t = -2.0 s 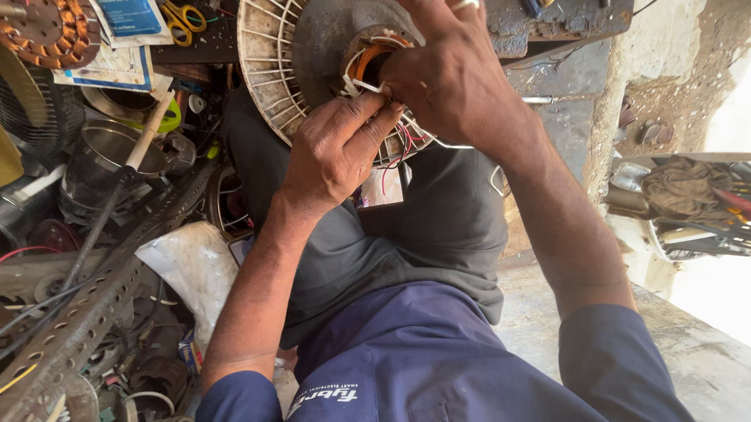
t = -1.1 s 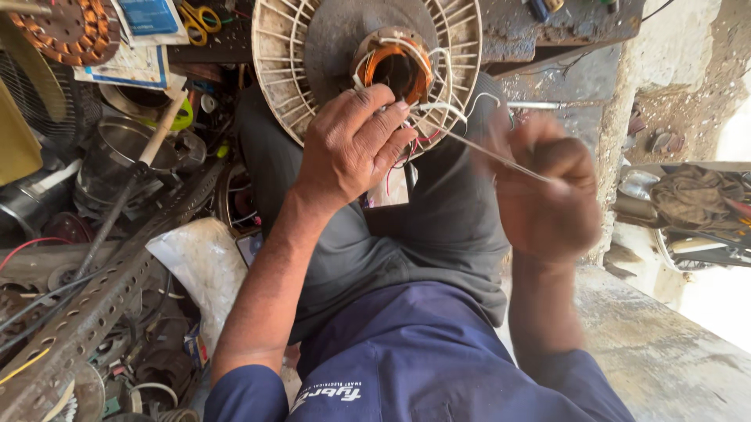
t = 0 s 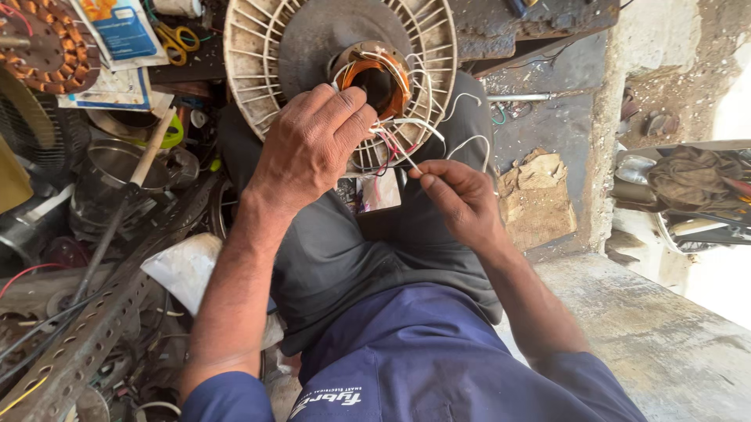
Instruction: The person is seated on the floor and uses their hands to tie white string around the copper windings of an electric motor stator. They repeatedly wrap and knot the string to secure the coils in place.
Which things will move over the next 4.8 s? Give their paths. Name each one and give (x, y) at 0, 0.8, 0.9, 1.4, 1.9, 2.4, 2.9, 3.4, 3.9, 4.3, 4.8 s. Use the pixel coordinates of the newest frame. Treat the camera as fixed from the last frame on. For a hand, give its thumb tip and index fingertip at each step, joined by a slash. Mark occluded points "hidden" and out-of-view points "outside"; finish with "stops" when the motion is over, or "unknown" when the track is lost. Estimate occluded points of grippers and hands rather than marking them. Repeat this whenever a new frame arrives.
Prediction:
white string: (428, 172) (431, 195) (429, 197) (456, 152) (409, 245) (288, 232) (378, 225) (336, 216) (380, 218) (334, 226) (379, 188)
left hand: (364, 124)/(370, 108) (399, 183)/(408, 161) (391, 183)/(382, 165) (253, 266)/(252, 246) (369, 268)/(381, 268) (66, 241)/(76, 231) (347, 230)/(342, 225) (178, 151)/(167, 141) (356, 222)/(370, 207) (258, 192)/(271, 173) (341, 225)/(337, 205)
right hand: (427, 179)/(417, 174) (426, 203)/(415, 198) (432, 199)/(419, 199) (468, 164)/(452, 163) (461, 168)/(443, 167) (465, 181)/(448, 174) (381, 235)/(382, 226) (382, 239)/(382, 227) (399, 221)/(392, 213) (375, 212)/(384, 210) (375, 206)/(390, 206)

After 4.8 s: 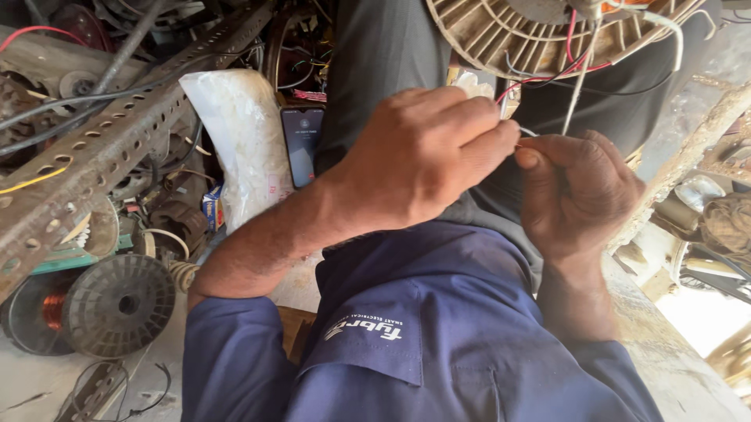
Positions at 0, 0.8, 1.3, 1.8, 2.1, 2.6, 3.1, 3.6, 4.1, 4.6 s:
white string: (561, 129) (570, 127) (560, 85) (542, 91) (538, 100) (538, 96) (555, 88) (543, 88) (548, 113) (534, 117)
left hand: (500, 156)/(510, 128) (522, 160)/(540, 129) outside outside outside outside outside (537, 115)/(564, 84) (526, 152)/(559, 128) (525, 148)/(555, 133)
right hand: (523, 146)/(540, 154) (544, 153)/(546, 164) (545, 145)/(533, 142) (527, 163)/(514, 161) (523, 164)/(509, 161) (522, 165)/(508, 162) (524, 159)/(511, 158) (518, 158)/(508, 157) (572, 88)/(591, 90) (572, 210)/(575, 208)

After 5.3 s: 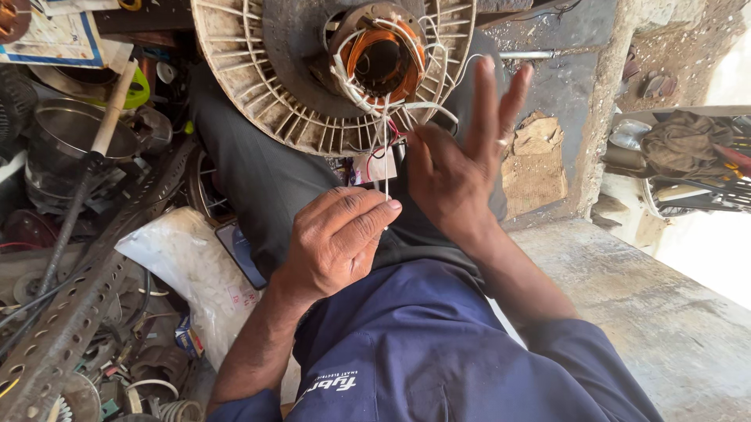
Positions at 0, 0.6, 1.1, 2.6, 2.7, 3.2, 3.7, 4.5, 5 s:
white string: (387, 176) (419, 206) (451, 179) (443, 139) (447, 139) (475, 135) (472, 150) (466, 150) (475, 130)
left hand: (381, 216)/(394, 203) (440, 252)/(427, 242) (376, 132)/(389, 109) (371, 133)/(398, 103) (378, 132)/(398, 105) (430, 136)/(447, 115) (420, 144)/(442, 128) (394, 182)/(394, 158) (369, 152)/(375, 135)
right hand: (419, 134)/(420, 137) (422, 187)/(438, 160) (494, 161)/(454, 158) (425, 144)/(427, 135) (428, 144)/(432, 136) (451, 160)/(457, 145) (459, 156)/(465, 135) (450, 150)/(443, 123) (530, 76)/(448, 125)

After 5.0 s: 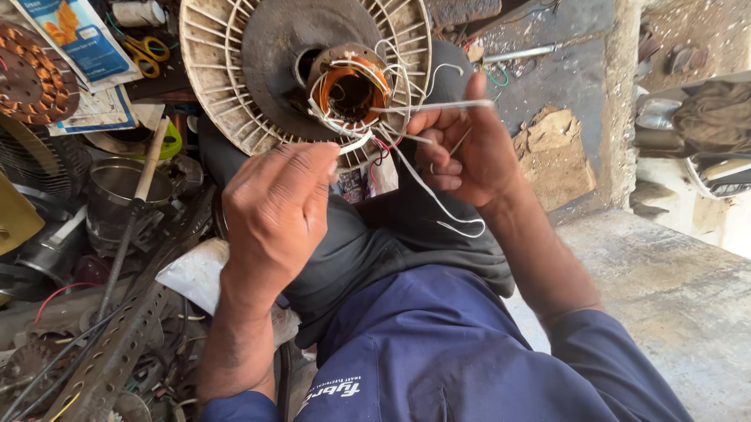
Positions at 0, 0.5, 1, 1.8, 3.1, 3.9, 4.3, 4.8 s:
white string: (440, 129) (434, 149) (432, 146) (410, 155) (446, 121) (436, 152) (440, 138) (417, 149)
left hand: (328, 162)/(328, 145) (378, 168)/(379, 153) (370, 159)/(367, 142) (358, 148)/(361, 137) (361, 127)/(358, 122) (363, 124)/(357, 120) (362, 126)/(359, 121) (362, 127)/(358, 126)
right hand: (485, 70)/(413, 128) (416, 125)/(400, 133) (404, 129)/(403, 123) (385, 141)/(383, 128) (481, 71)/(415, 115) (410, 121)/(395, 125) (477, 90)/(405, 121) (410, 149)/(404, 145)

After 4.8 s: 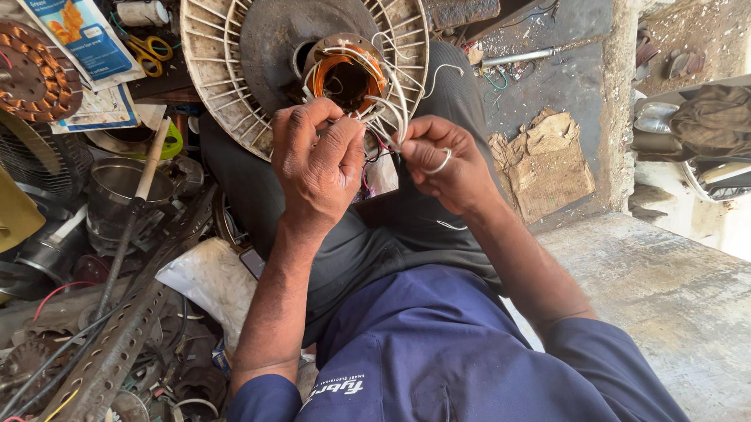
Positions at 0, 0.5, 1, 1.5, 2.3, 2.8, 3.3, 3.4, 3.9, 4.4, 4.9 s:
white string: (417, 147) (430, 127) (444, 150) (438, 152) (436, 137) (431, 139) (421, 136) (421, 136) (425, 160) (429, 160) (420, 169)
left hand: (363, 123)/(359, 122) (359, 136)/(377, 119) (383, 149)/(383, 136) (416, 128)/(401, 146) (417, 172)/(410, 160) (397, 191)/(388, 166) (389, 164)/(369, 150) (391, 153)/(373, 143) (358, 146)/(360, 139) (367, 131)/(361, 132) (372, 138)/(367, 126)
right hand: (410, 146)/(403, 142) (431, 100)/(420, 109) (474, 121)/(394, 134) (469, 123)/(395, 130) (474, 109)/(397, 134) (492, 94)/(398, 130) (473, 96)/(398, 139) (474, 97)/(398, 140) (427, 133)/(407, 142) (413, 151)/(409, 131) (409, 127)/(394, 117)

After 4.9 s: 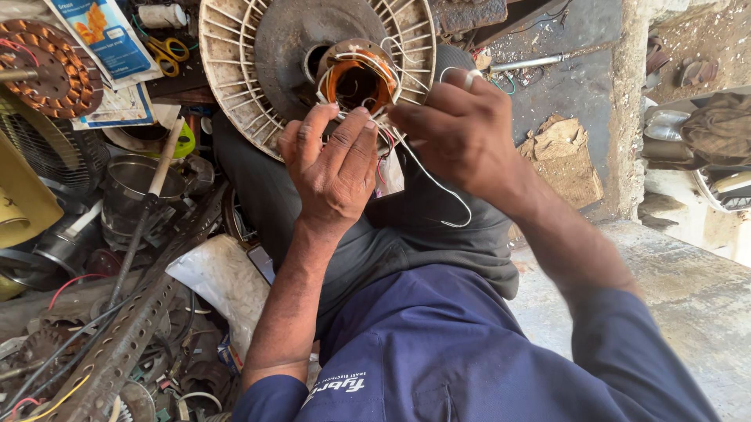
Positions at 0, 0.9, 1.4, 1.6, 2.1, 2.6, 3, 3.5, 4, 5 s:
white string: (422, 166) (420, 136) (405, 139) (427, 146) (440, 173) (486, 174) (490, 167) (396, 122) stops
left hand: (377, 135)/(372, 124) (373, 118)/(355, 111) (372, 114)/(358, 109) (371, 116)/(358, 106) (373, 116)/(360, 107) (371, 117)/(361, 111) (368, 114)/(362, 105) (375, 118)/(361, 111) stops
right hand: (412, 125)/(397, 115) (450, 109)/(463, 52) (398, 149)/(412, 137) (435, 164)/(447, 160) (464, 186)/(441, 185) (562, 235)/(542, 234) (567, 207)/(574, 192) (367, 87)/(380, 54) (372, 76)/(390, 87) (369, 90)/(381, 34)

